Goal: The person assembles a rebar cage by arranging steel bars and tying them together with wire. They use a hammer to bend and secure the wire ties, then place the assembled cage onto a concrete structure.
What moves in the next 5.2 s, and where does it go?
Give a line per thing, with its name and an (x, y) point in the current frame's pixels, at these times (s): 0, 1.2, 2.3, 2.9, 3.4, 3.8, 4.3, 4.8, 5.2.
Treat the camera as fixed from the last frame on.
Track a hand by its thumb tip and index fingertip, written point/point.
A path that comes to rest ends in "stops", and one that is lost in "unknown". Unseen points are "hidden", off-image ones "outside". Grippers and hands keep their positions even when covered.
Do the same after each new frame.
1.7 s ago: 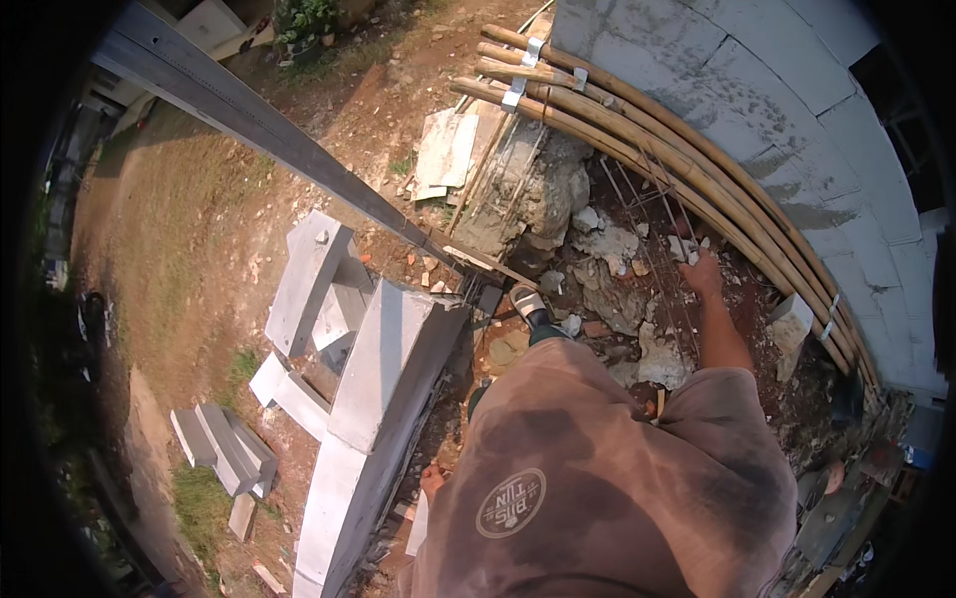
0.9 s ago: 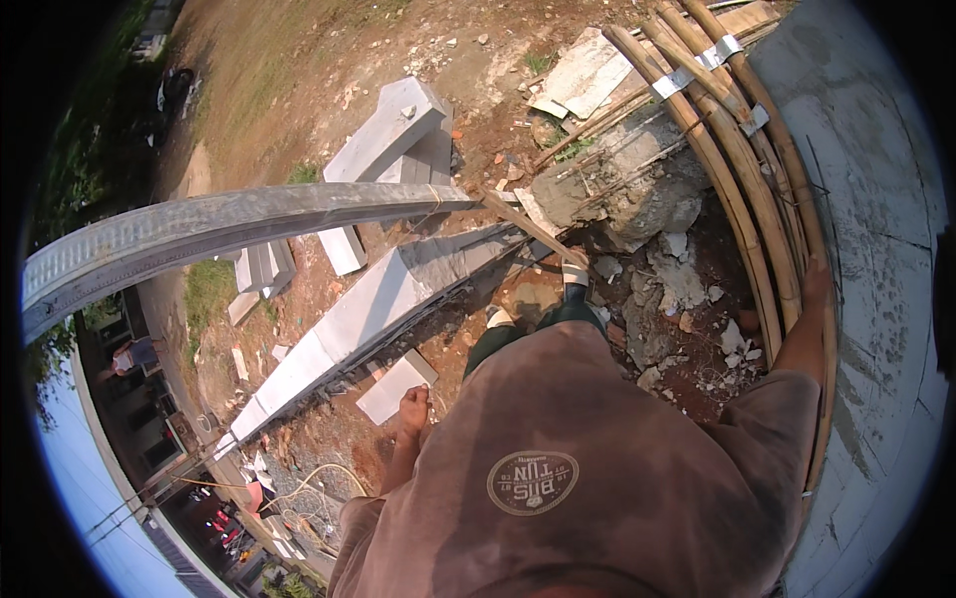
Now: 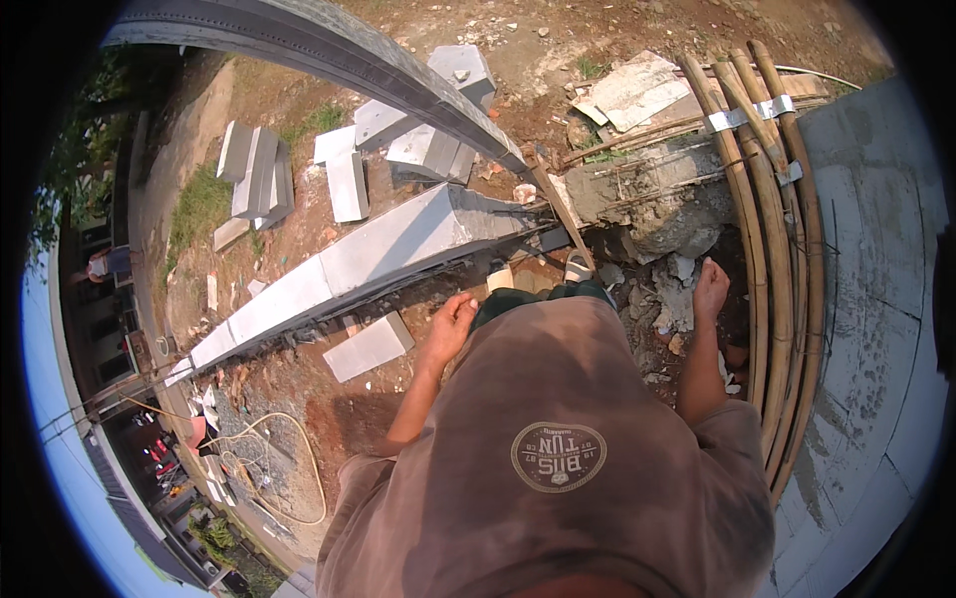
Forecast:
long grey metal bar: (373, 67) (376, 102) (380, 96) (379, 101) (375, 100) (390, 102) (403, 100) stops
left hand: (473, 302)/(471, 298) (498, 148)/(507, 141) (528, 160)/(525, 166) (525, 173)/(519, 174) (514, 173)/(523, 158) (515, 171)/(529, 163) (508, 171)/(516, 164) (527, 159)/(525, 176) (507, 173)/(521, 160)
right hand: (707, 260)/(708, 263) (455, 109)/(488, 67) (435, 111)/(492, 64) (438, 105)/(483, 64) (438, 104)/(482, 65) (439, 105)/(491, 65) (434, 107)/(494, 65) (421, 106)/(498, 64) (424, 106)/(497, 65)

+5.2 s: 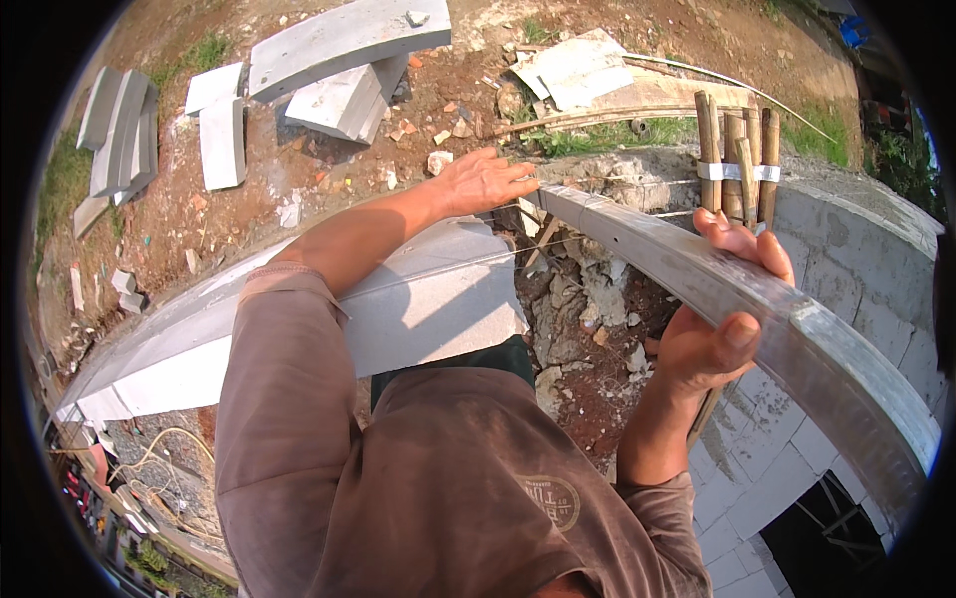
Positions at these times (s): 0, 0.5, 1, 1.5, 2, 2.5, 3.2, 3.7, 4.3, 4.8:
long grey metal bar: (742, 295) (736, 294) (736, 294) (728, 289) stops
left hand: (510, 191)/(535, 181) (522, 193)/(527, 183) (523, 191)/(529, 182) (537, 184)/(535, 181) (537, 182)/(535, 179) (542, 175)/(527, 186) (529, 192)/(517, 194) (526, 202)/(508, 206) (522, 189)/(524, 167) (536, 182)/(535, 176)
right hand: (751, 326)/(764, 224) (750, 327)/(764, 221) (753, 329)/(766, 222) (754, 328)/(767, 222) (755, 340)/(771, 225) (750, 324)/(765, 218) (756, 319)/(766, 215) (745, 315)/(762, 214) stops

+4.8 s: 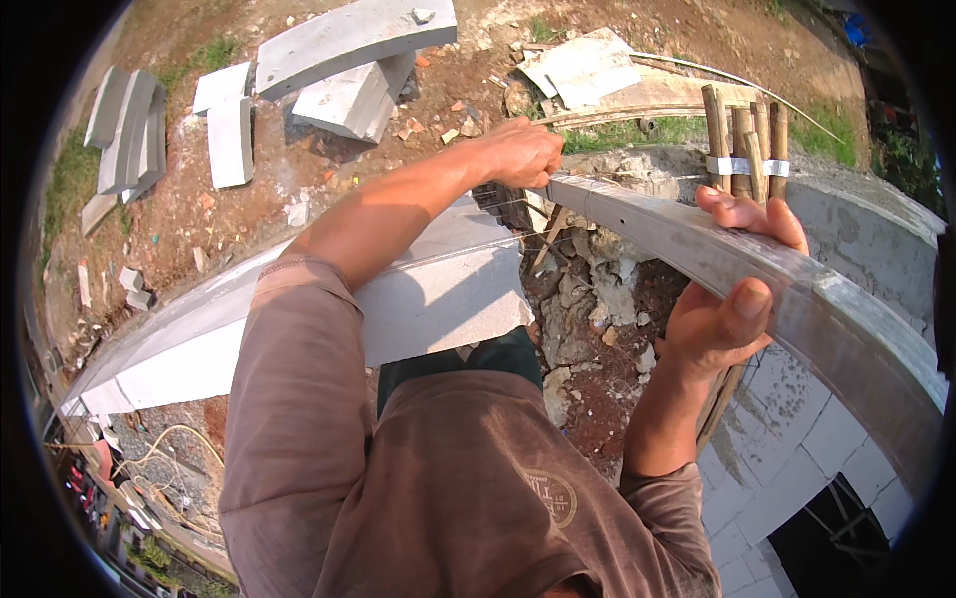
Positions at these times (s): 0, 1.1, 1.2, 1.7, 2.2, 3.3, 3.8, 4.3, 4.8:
long grey metal bar: (744, 265) (760, 315) (773, 336) (890, 391) stops
thin tie wire: (556, 179) (543, 185) (544, 186) (550, 181) (556, 176) (544, 174) (586, 250) (627, 127) (587, 92)
left hand: (543, 175)/(542, 170) (566, 135)/(563, 128) (587, 126)/(582, 118) (594, 78)/(580, 106) (315, 404)/(332, 381) (692, 269)/(660, 199) (615, 283)/(586, 242) (637, 263)/(611, 224) (596, 280)/(575, 254)
right hand: (758, 286)/(777, 191) (709, 252)/(764, 190) (705, 265)/(760, 195) (655, 169)/(632, 174) (554, 165)/(558, 172) (555, 188)/(547, 194) (594, 253)/(594, 272) (643, 129)/(636, 122) (603, 94)/(595, 87)

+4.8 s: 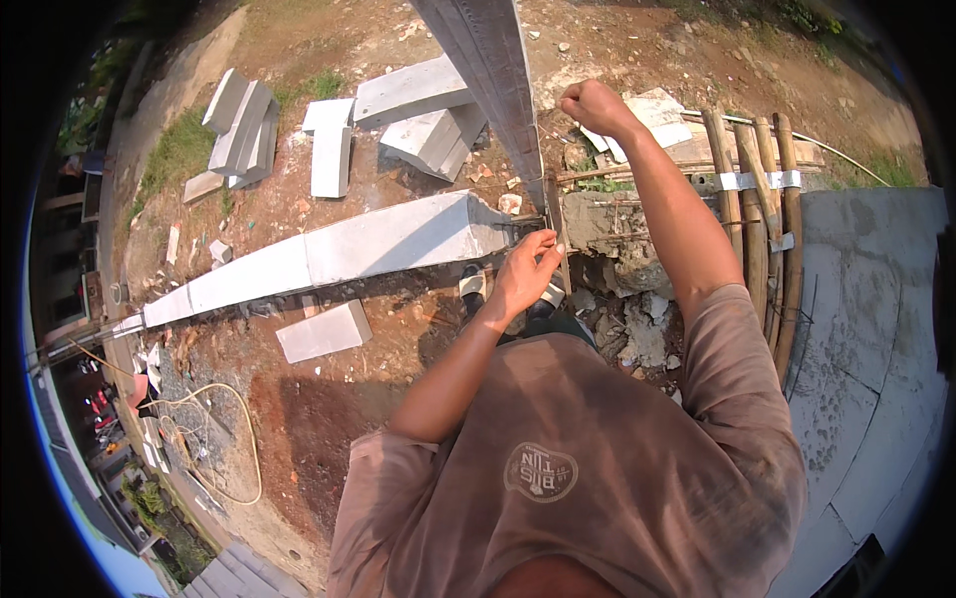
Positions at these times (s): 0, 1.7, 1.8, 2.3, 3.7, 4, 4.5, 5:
thin tie wire: (553, 108) hidden hidden hidden (577, 139) hidden hidden hidden
left hand: (560, 251)/(551, 235) (487, 342)/(484, 336) (475, 345)/(472, 340) (398, 384)/(398, 389) (400, 393)/(402, 402) (402, 393)/(401, 404) (400, 348)/(400, 360) (389, 405)/(391, 416)
right hand: (562, 106)/(563, 104) (569, 173)/(570, 185) (576, 174)/(578, 185) (557, 109)/(570, 111) (577, 144)/(586, 154) (690, 142)/(686, 156) (660, 321)/(654, 329) (531, 185)/(559, 173)

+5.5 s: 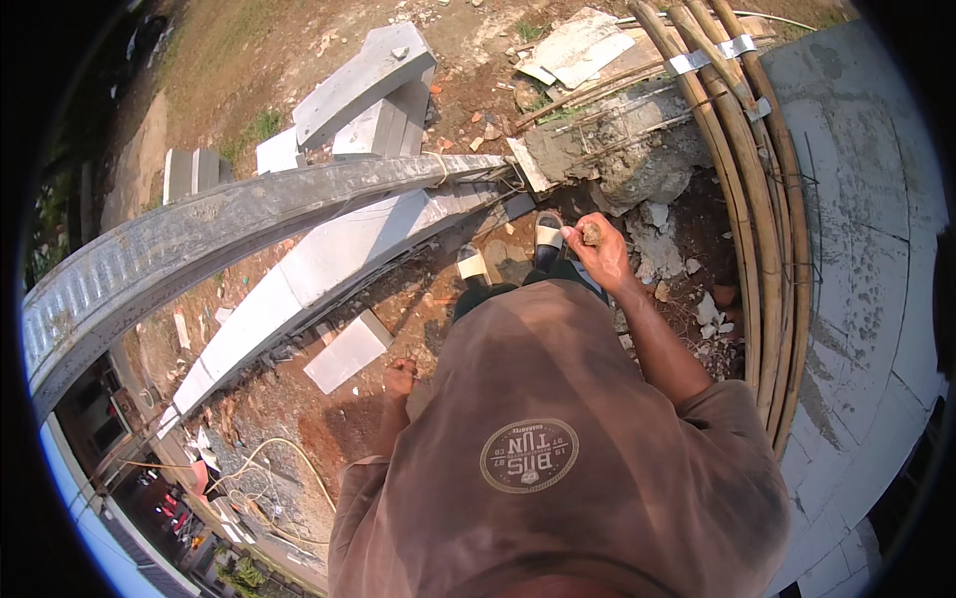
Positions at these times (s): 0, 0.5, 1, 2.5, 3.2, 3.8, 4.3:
wooden stick: (592, 235) (596, 316) (614, 313) hidden (630, 507) stops
thin tie wire: hidden hidden hidden hidden (466, 314) (544, 343) hidden
left hand: (412, 357)/(413, 369) (375, 321)/(374, 332) (357, 344)/(357, 352) (390, 294)/(388, 300) (452, 305)/(459, 309) (483, 336)/(497, 321) (458, 266)/(458, 259)
right hand: (565, 236)/(578, 233) (572, 315)/(583, 312) (582, 306)/(587, 313) unknown

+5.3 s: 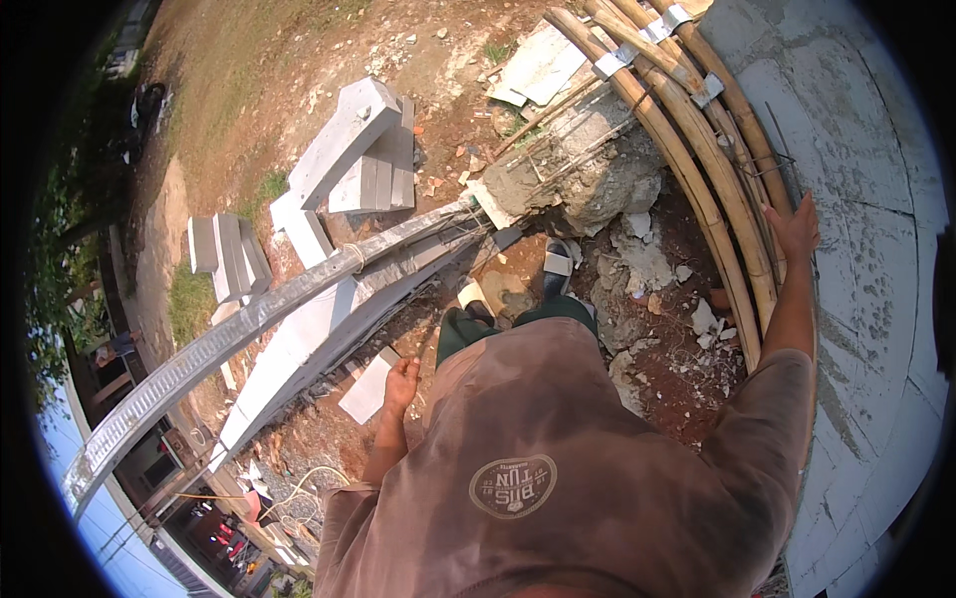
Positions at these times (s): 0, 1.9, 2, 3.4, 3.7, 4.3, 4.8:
steel rebar cage: (774, 176) (551, 309) (547, 290) (382, 401) (435, 355) (545, 257) (563, 252)
long grey metal bar: (254, 317) (254, 317) (254, 317) (240, 279) (256, 274) stops
left hand: (416, 360)/(418, 363) (500, 297)/(498, 282) (500, 298)/(500, 284) (244, 269)/(237, 272) (359, 284)/(335, 267) (511, 267)/(502, 268) (517, 275)/(510, 278)
right hand: (769, 206)/(809, 192) (618, 251)/(617, 238) (588, 250)/(586, 234) (607, 292)/(604, 281) (584, 277)/(580, 264) (552, 279)/(560, 277) (657, 217)/(681, 195)

